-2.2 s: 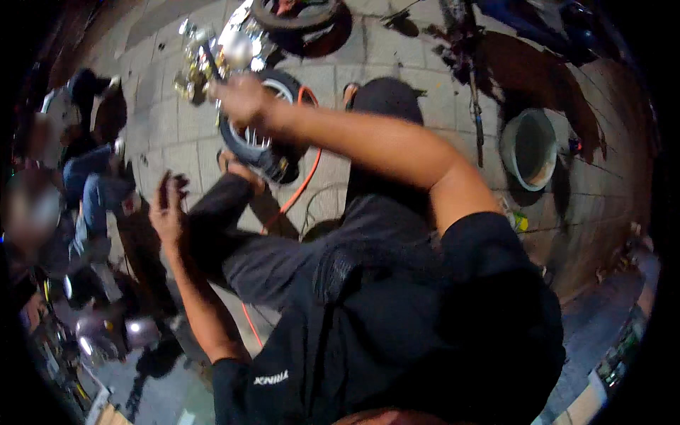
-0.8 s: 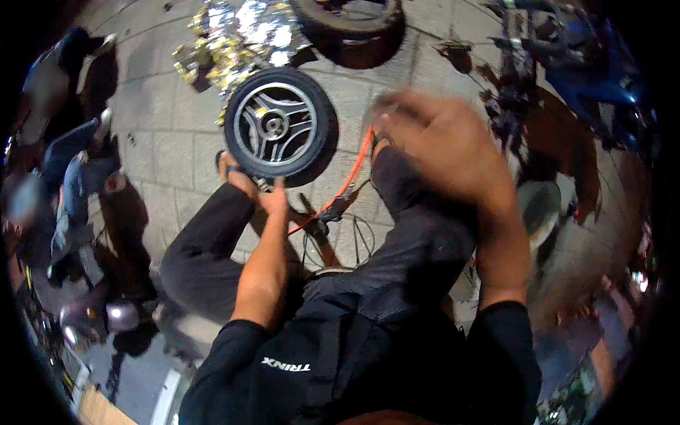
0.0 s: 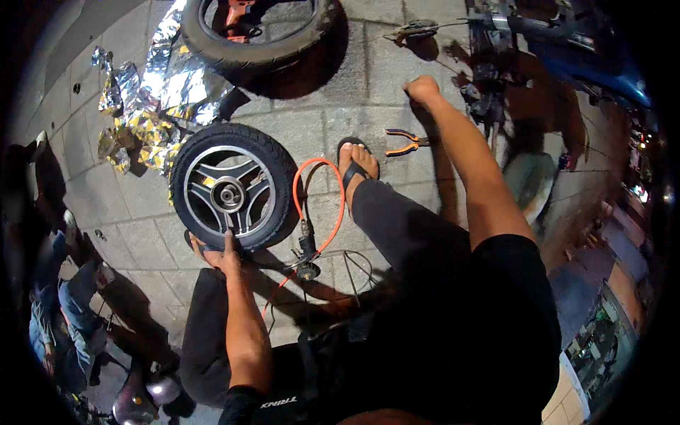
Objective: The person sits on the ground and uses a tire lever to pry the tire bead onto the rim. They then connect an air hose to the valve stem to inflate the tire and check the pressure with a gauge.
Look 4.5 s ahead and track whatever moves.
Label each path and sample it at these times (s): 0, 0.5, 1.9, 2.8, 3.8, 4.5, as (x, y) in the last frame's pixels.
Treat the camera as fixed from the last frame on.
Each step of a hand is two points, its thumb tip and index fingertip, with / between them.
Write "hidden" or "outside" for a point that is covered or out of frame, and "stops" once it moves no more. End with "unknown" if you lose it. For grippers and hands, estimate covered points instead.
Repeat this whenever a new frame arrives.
small black tire on silver spoked rim: (233, 189) (231, 194) (210, 252) (218, 241) stops
small valve core tool: hidden (408, 80) (278, 189) (266, 195) (339, 117) (371, 107)
left hand: (231, 232)/(211, 227) (228, 243)/(211, 241) (189, 249)/(190, 255) (192, 244)/(193, 245) (190, 251)/(195, 247) (196, 254)/(195, 249)
right hand: (405, 83)/(414, 88) (403, 80)/(411, 76) (276, 191)/(279, 188) (269, 200)/(276, 193) (338, 118)/(344, 120) (378, 91)/(382, 84)

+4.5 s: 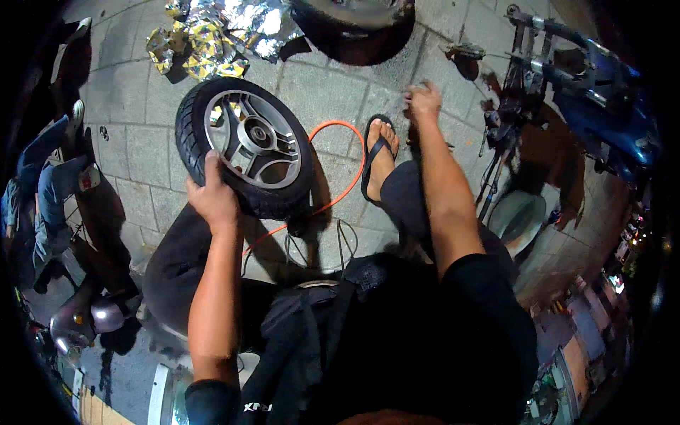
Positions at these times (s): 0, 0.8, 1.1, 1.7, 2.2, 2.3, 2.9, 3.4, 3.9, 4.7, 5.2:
small valve core tool: (409, 100) (333, 101) (325, 106) (319, 113) (327, 105) (326, 106) (312, 134) (310, 136) (309, 136) (309, 135) (304, 135)
left hand: (215, 155)/(212, 153) (220, 143)/(212, 155) (223, 143)/(214, 154) (221, 143)/(213, 153) (221, 144)/(215, 153) (220, 145)/(213, 154) (221, 144)/(214, 155) stops
right hand: (420, 88)/(425, 85) (341, 93)/(338, 97) (330, 102)/(329, 98) (323, 106)/(319, 97) (320, 110)/(322, 98) (319, 110)/(322, 98) (313, 135)/(322, 132) (311, 135)/(319, 132) (311, 136)/(320, 131) (309, 135)/(319, 131) (304, 138)/(312, 132)

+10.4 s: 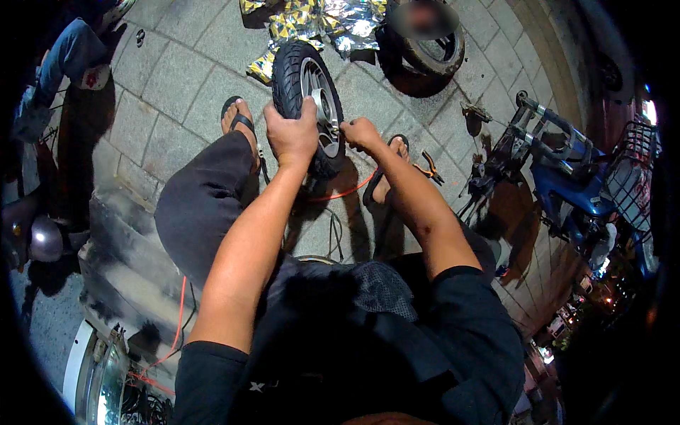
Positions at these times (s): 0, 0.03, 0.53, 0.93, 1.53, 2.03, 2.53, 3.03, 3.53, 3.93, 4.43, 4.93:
small black tire on silver spoked rim: (311, 104) (310, 104) (311, 97) (312, 101) (314, 104) (308, 103) (311, 99) (303, 98) (304, 100) (301, 100) stops
tire inflator gauge with orange air hose: (312, 191) (312, 191) (312, 191) (312, 191) (312, 191) (312, 191) (298, 200) (339, 207) (387, 143) (379, 125) (331, 189) (339, 190)
small valve core tool: (340, 126) (339, 126) (335, 125) (332, 127) (361, 118) (406, 142) hidden hidden hidden hidden hidden hidden
left hand: (309, 98)/(280, 102) (309, 98)/(280, 101) (311, 105)/(290, 108) (310, 107)/(288, 107) (306, 102)/(279, 105) (291, 86)/(264, 92) (296, 81)/(278, 87) (280, 82)/(259, 87) (288, 79)/(258, 86) (287, 78)/(260, 84) (282, 79)/(255, 89) (285, 81)/(258, 90)
right hand: (342, 126)/(350, 132) (343, 128)/(352, 129) (346, 138)/(342, 131) (332, 139)/(339, 132) (362, 126)/(364, 123) (405, 146)/(409, 145) (274, 183)/(272, 172) (303, 186)/(300, 198) (378, 124)/(384, 121) (382, 120)/(379, 124) (344, 133)/(335, 143) (342, 131)/(336, 142)

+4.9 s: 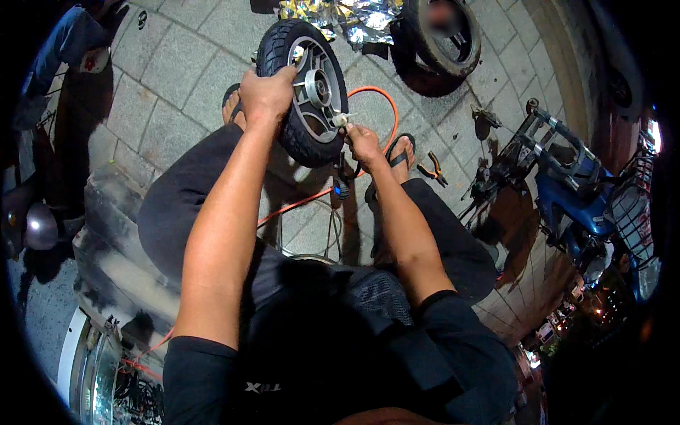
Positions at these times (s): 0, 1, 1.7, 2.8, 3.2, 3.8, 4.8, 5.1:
tire inflator gauge with orange air hose: (341, 187) (351, 179) (342, 190) (356, 196) (427, 150) (429, 139) (431, 125) (417, 123)
left hand: (292, 71)/(262, 79) (291, 73)/(258, 81) (286, 66)/(254, 72) (291, 56)/(267, 71) (298, 64)/(274, 74) (284, 71)/(263, 85) (275, 84)/(263, 94) (269, 88)/(255, 95)
right hand: (348, 126)/(341, 136) (345, 110)/(339, 132) (363, 139)/(364, 124) (361, 220)/(354, 194) (402, 172)/(404, 183) (403, 152)/(405, 166) (401, 141)/(401, 162) (388, 141)/(394, 159)

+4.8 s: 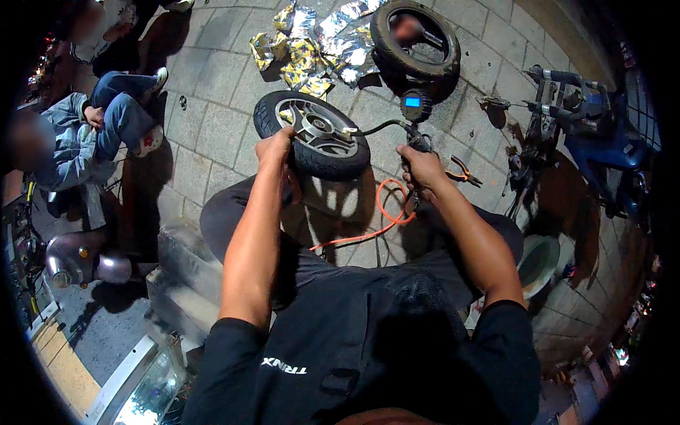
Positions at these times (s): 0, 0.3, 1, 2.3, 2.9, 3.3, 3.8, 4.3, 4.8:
tire inflator gauge with orange air hose: (416, 125) (404, 127) (407, 128) (431, 150) (428, 152) stops
left hand: (290, 133)/(286, 142) (287, 136)/(282, 144) (281, 135)/(280, 144) (276, 130)/(274, 139) (273, 130)/(270, 139) (274, 133)/(272, 141) (271, 131)/(272, 139) (272, 129)/(271, 142) (271, 129)/(268, 144)
right hand: (400, 148)/(406, 167) (388, 152)/(398, 165) (392, 152)/(398, 165) (414, 167)/(418, 173) (411, 170)/(415, 178) (405, 168)/(408, 183) (405, 168)/(405, 178) (409, 167)/(401, 176) (408, 167)/(408, 176)

